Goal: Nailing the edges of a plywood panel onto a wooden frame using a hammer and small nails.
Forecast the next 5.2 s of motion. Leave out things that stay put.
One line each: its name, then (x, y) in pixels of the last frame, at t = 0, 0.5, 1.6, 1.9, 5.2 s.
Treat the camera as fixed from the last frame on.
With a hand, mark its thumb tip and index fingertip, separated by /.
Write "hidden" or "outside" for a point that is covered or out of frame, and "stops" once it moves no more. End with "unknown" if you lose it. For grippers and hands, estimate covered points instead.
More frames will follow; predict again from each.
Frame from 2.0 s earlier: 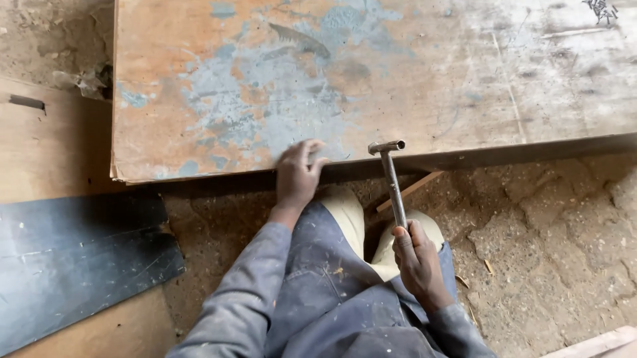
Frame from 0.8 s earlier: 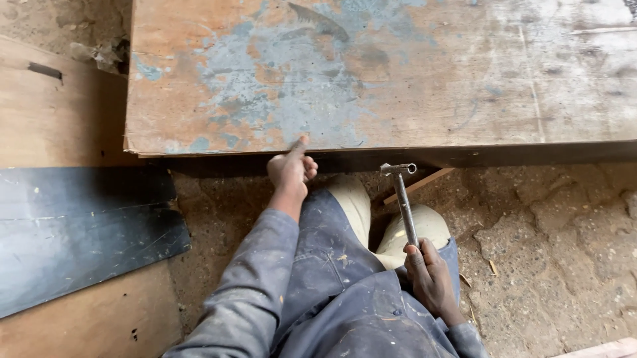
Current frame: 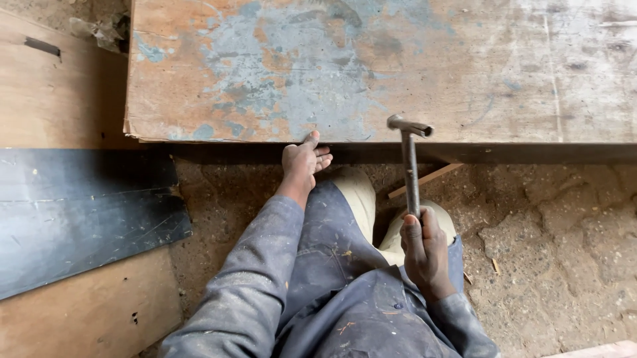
metal hammer with tubular head: (411, 174) (428, 169) (392, 165) (416, 173) hidden
right hand: (409, 216)/(401, 219) (416, 211)/(403, 224) (395, 201)/(388, 218) (400, 206)/(391, 224) unknown

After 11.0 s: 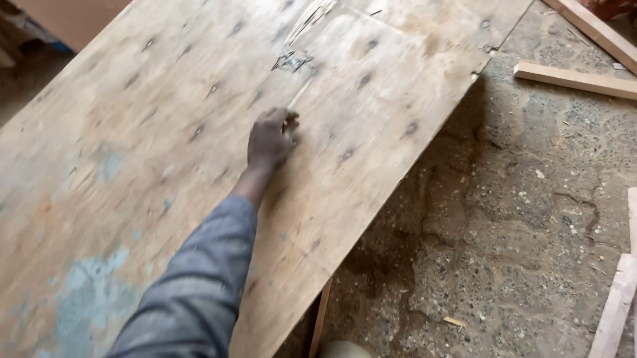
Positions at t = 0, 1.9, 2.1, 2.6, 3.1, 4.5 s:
metal hammer with tubular head: hidden (358, 276) (320, 300) outside outside outside
left hand: (296, 125)/(294, 119) outside outside outside outside outside

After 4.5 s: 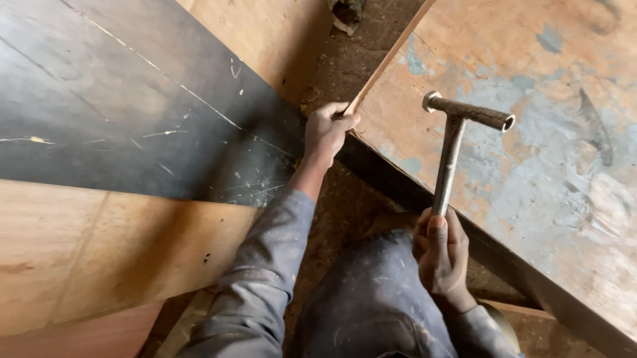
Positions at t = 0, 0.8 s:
right hand: (439, 217)/(419, 224) (436, 220)/(414, 242)

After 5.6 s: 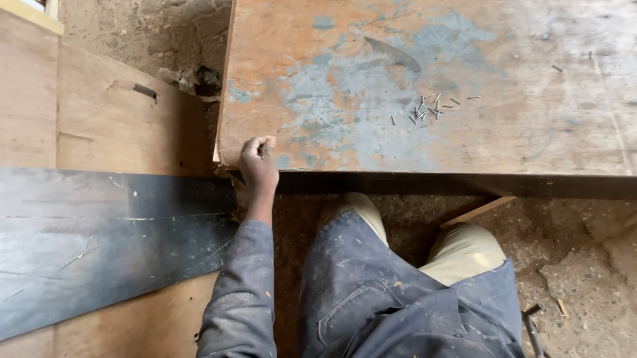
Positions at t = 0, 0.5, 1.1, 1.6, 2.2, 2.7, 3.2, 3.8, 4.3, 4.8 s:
metal hammer with tubular head: (533, 335) (531, 318) (529, 291) (489, 258) (299, 179) (294, 175) (295, 164) (306, 166) (316, 163) (358, 204)
single small nail: hidden (266, 147) (266, 147) (266, 147) (266, 147) (266, 147) (266, 147) (266, 147) (266, 147) (291, 149)
left hand: (272, 139)/(273, 141) (243, 138)/(243, 134) (258, 172)/(255, 168) (269, 165)/(263, 160) (271, 162)/(260, 161) (271, 163)/(256, 158) (249, 161)/(235, 157) (250, 157)/(236, 155) (246, 162)/(232, 156) (255, 159)/(250, 153)
right hand: (589, 346)/(582, 341) (540, 338)/(539, 334) (543, 327)/(545, 314) (518, 304)/(503, 301) (323, 207)/(319, 211) (314, 199)/(314, 210) (319, 195)/(320, 205) (320, 195)/(320, 212) (318, 202)/(323, 209) (380, 233)/(383, 251)

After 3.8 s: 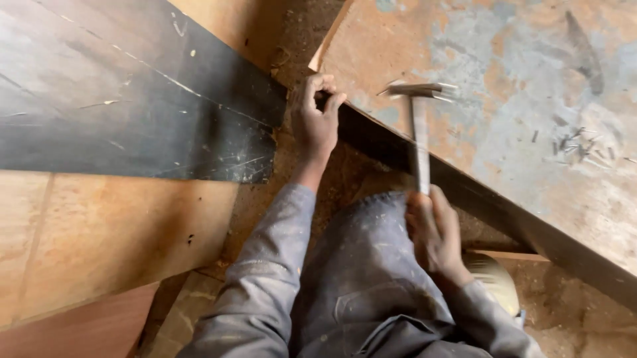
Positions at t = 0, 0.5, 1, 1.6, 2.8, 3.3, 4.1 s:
metal hammer with tubular head: (420, 144) (448, 154) (435, 213) (555, 335) (503, 251) (494, 222) (485, 220)
single small nail: (383, 92) (383, 92) (411, 111) (446, 136) (465, 175) (457, 174) hidden
left hand: (345, 89)/(331, 78) (336, 93)/(326, 76) (352, 95)/(353, 85) (432, 139)/(438, 140) (464, 176)/(468, 172) (459, 175)/(459, 164) (443, 169)/(435, 165)
right hand: (418, 190)/(402, 207) (425, 204)/(414, 211) (445, 260)/(434, 278) outside (507, 302)/(483, 312) (491, 271)/(467, 280) (483, 265)/(466, 279)

